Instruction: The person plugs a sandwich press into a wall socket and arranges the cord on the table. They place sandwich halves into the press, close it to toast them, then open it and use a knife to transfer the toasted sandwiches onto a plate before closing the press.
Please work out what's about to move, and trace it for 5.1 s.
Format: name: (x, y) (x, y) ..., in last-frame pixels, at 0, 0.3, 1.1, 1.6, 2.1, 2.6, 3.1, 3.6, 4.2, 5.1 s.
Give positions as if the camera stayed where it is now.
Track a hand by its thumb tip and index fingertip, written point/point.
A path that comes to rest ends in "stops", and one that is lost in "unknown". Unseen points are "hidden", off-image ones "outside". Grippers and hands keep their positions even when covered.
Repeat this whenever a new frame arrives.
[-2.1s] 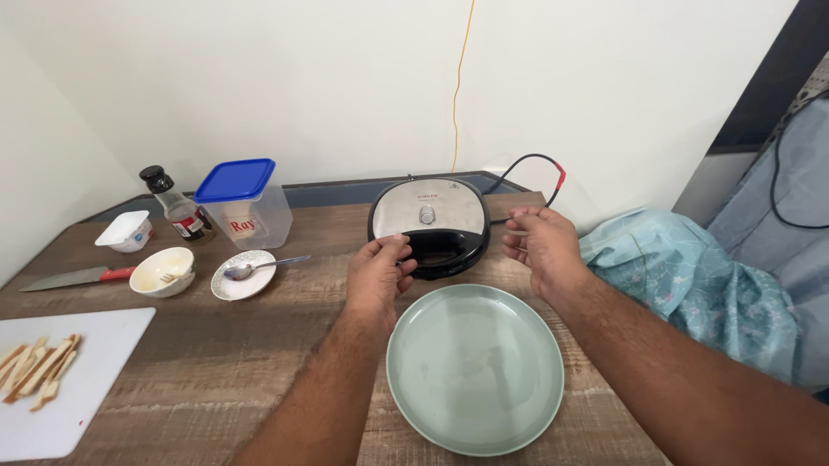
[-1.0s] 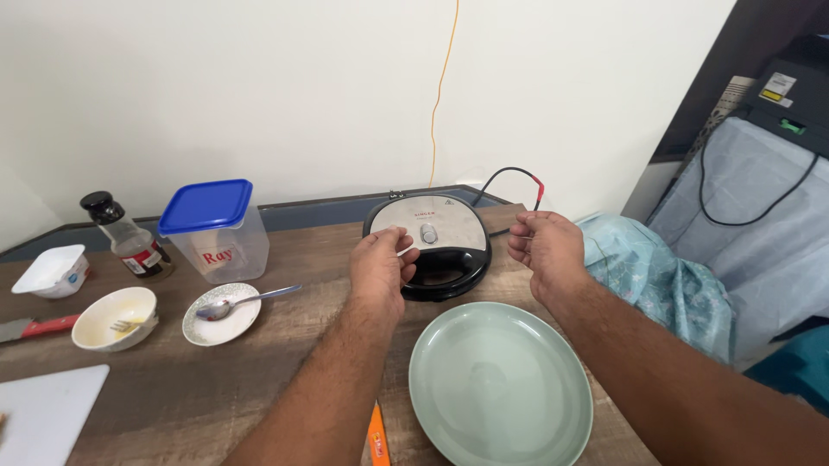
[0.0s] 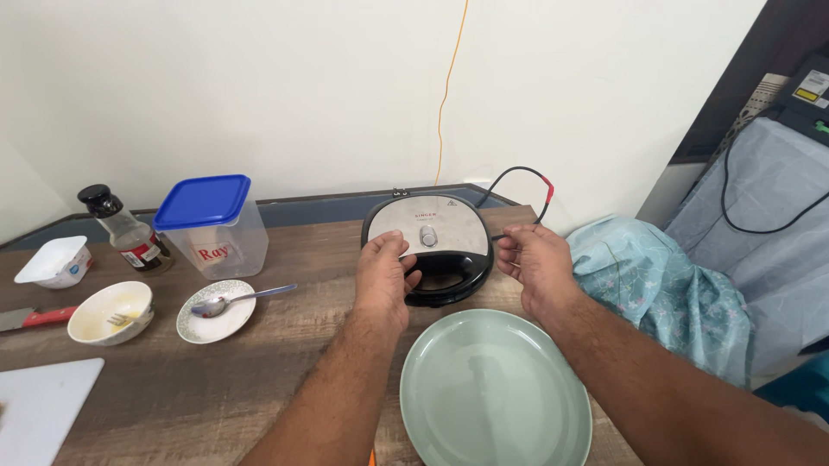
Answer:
left hand: (397, 234)/(399, 237) (388, 253)/(389, 252) (399, 302)/(395, 306) (417, 301)/(423, 314) (427, 304)/(433, 318) (430, 303)/(436, 319) (429, 304)/(438, 316) (427, 305)/(440, 320) (424, 300)/(441, 324) (420, 241)/(418, 251)
right hand: (512, 231)/(509, 232) (513, 241)/(510, 244) (496, 290)/(498, 292) (470, 311)/(468, 315) (458, 312)/(453, 324) (447, 308)/(447, 328) (445, 305)/(451, 324) (444, 308)/(449, 326) (444, 302)/(442, 324) (443, 234)/(444, 257)

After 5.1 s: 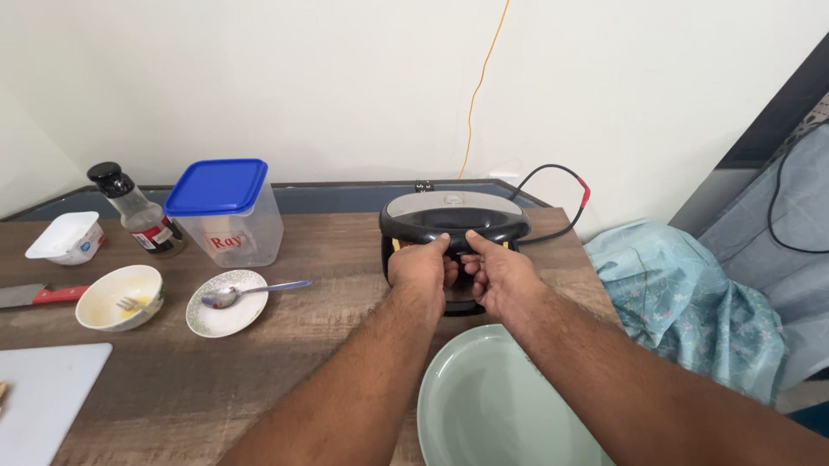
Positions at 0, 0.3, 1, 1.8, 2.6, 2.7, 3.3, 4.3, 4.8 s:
black and silver sandwich press: (453, 230) (453, 229) (455, 228) (458, 226) (457, 220) (456, 217) stops
left hand: (445, 237)/(442, 248) (446, 234)/(443, 245) (454, 227)/(454, 207) (456, 201)/(449, 188) (445, 172)/(451, 161) (445, 163)/(451, 152) (443, 149)/(442, 135) (444, 128)/(441, 120) (443, 115)/(441, 111)
right hand: (470, 232)/(469, 256) (470, 230)/(469, 256) (474, 206)/(474, 229) (563, 161)/(556, 146) (503, 169)/(482, 158) (506, 163)/(482, 152) (508, 154)/(479, 133) (506, 138)/(477, 115) (502, 136)/(475, 105)

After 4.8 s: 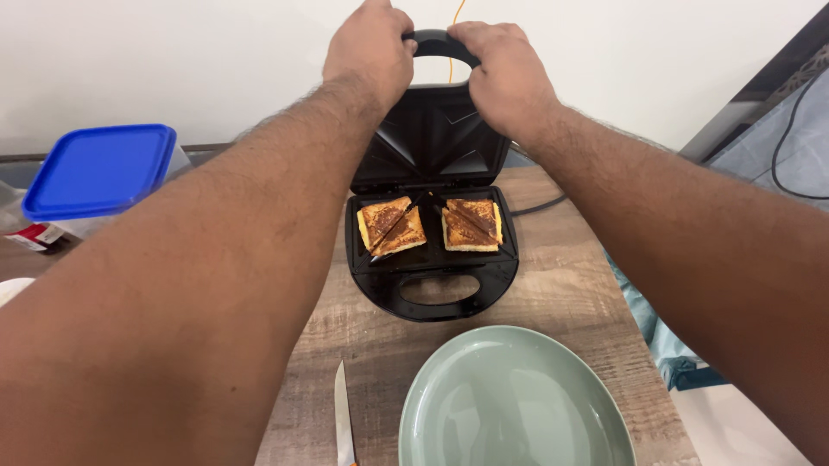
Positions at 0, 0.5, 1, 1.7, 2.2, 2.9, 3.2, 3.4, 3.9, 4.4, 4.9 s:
left hand: (411, 43)/(408, 36) (407, 38)/(405, 36) (387, 59)/(401, 24) (401, 109)/(392, 34) (400, 129)/(373, 79) (421, 244)/(393, 199) (425, 257)/(399, 213) (427, 263)/(407, 221) (418, 307)/(397, 268) (389, 354)/(374, 321) (369, 387)/(376, 360)
right hand: (491, 71)/(454, 27) (484, 68)/(448, 18) (476, 65)/(440, 11) (490, 110)/(477, 47) (496, 143)/(494, 82) (521, 212)/(530, 169) (533, 229)/(544, 192) (536, 246)/(545, 211) (512, 286)/(515, 248) (518, 320)/(522, 280) (544, 334)/(523, 299)

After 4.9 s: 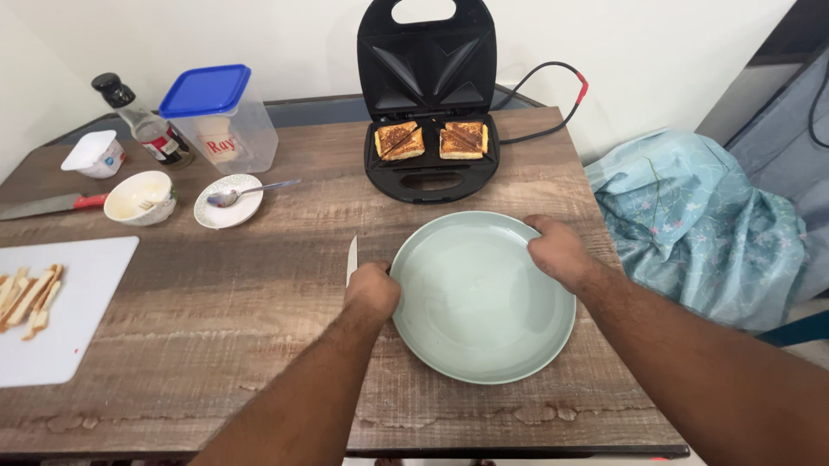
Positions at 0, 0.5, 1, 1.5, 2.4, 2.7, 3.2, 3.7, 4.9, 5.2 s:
large pale green plate: (482, 296) (459, 299) (441, 299) (427, 296) (432, 295) (429, 294) stops
left hand: (387, 283)/(395, 269) (369, 281)/(378, 262) (355, 278)/(364, 264) (343, 274)/(356, 261) (355, 279)/(367, 267) (347, 271)/(347, 263) (335, 295)/(335, 286) (328, 291)/(319, 277) (322, 269)/(316, 260) (332, 268)/(333, 259)
right hand: (538, 247)/(524, 224) (529, 250)/(511, 229) (517, 262)/(505, 230) (498, 264)/(496, 225) (507, 262)/(501, 224) (492, 258)/(491, 228) (481, 234)/(488, 206) (435, 220)/(441, 205) (371, 242)/(381, 229) (379, 256)/(393, 241)

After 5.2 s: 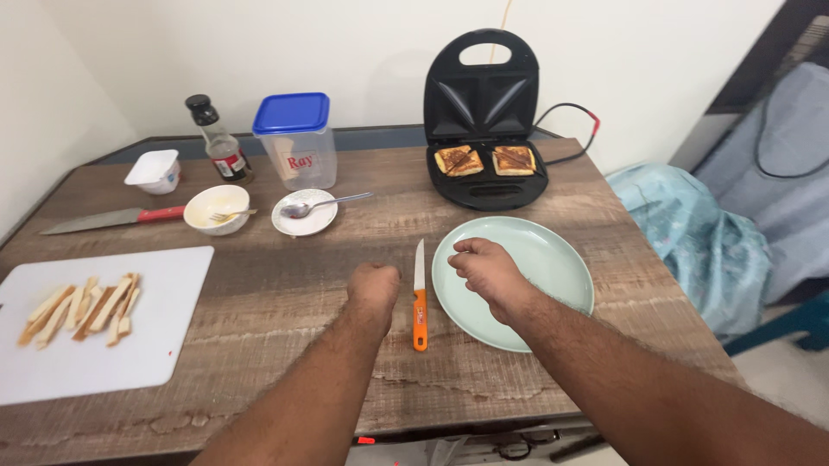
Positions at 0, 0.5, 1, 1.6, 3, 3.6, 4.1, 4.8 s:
orange-handled knife: (420, 294) (420, 294) (420, 294) (420, 296) (483, 223) (521, 215) (540, 193) (550, 187)
left hand: (395, 278)/(390, 271) (409, 302)/(401, 293) (405, 300)/(412, 304) (409, 311)/(418, 314) (425, 233)/(425, 231) (441, 209)/(438, 205) (438, 175)/(435, 183) (433, 173)/(435, 178)
right hand: (451, 260)/(454, 250) (436, 288)/(437, 277) (424, 314)/(425, 285) (420, 326)/(424, 312) (487, 229)/(480, 237) (516, 220)/(513, 226) (524, 200)/(522, 207) (540, 196)/(535, 201)

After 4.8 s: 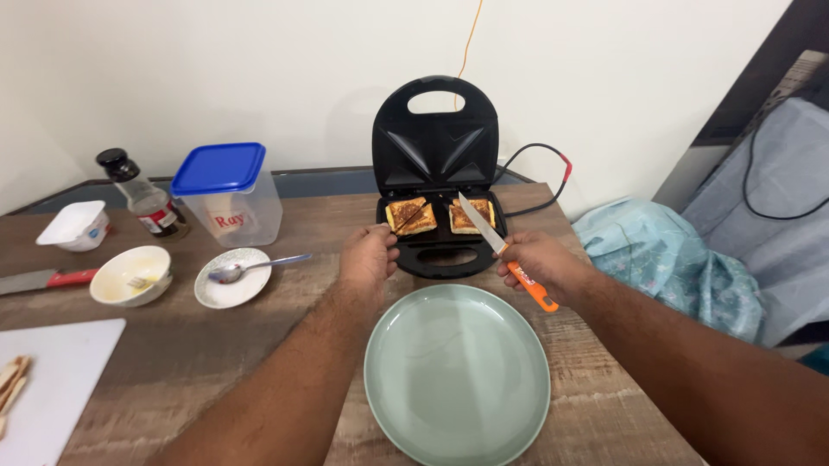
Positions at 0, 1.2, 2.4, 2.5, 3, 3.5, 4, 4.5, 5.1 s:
orange-handled knife: (506, 254) (490, 242) (488, 236) (488, 238) (487, 243) (475, 253) (471, 258) (460, 258) (455, 257)
left hand: (386, 228)/(390, 231) (410, 226)/(403, 219) (423, 248)/(410, 218) (422, 250)/(409, 219) (410, 248)/(405, 222) (412, 239)/(411, 226) (409, 242)/(411, 234) (426, 252)/(429, 233) (393, 232)/(393, 226)
right hand: (502, 254)/(498, 259) (495, 246)/(489, 242) (493, 236)/(485, 232) (493, 238)/(487, 236) (493, 246)/(484, 244) (475, 254)/(470, 251) (471, 259)/(466, 259) (458, 257)/(458, 255) (455, 255)/(455, 254)

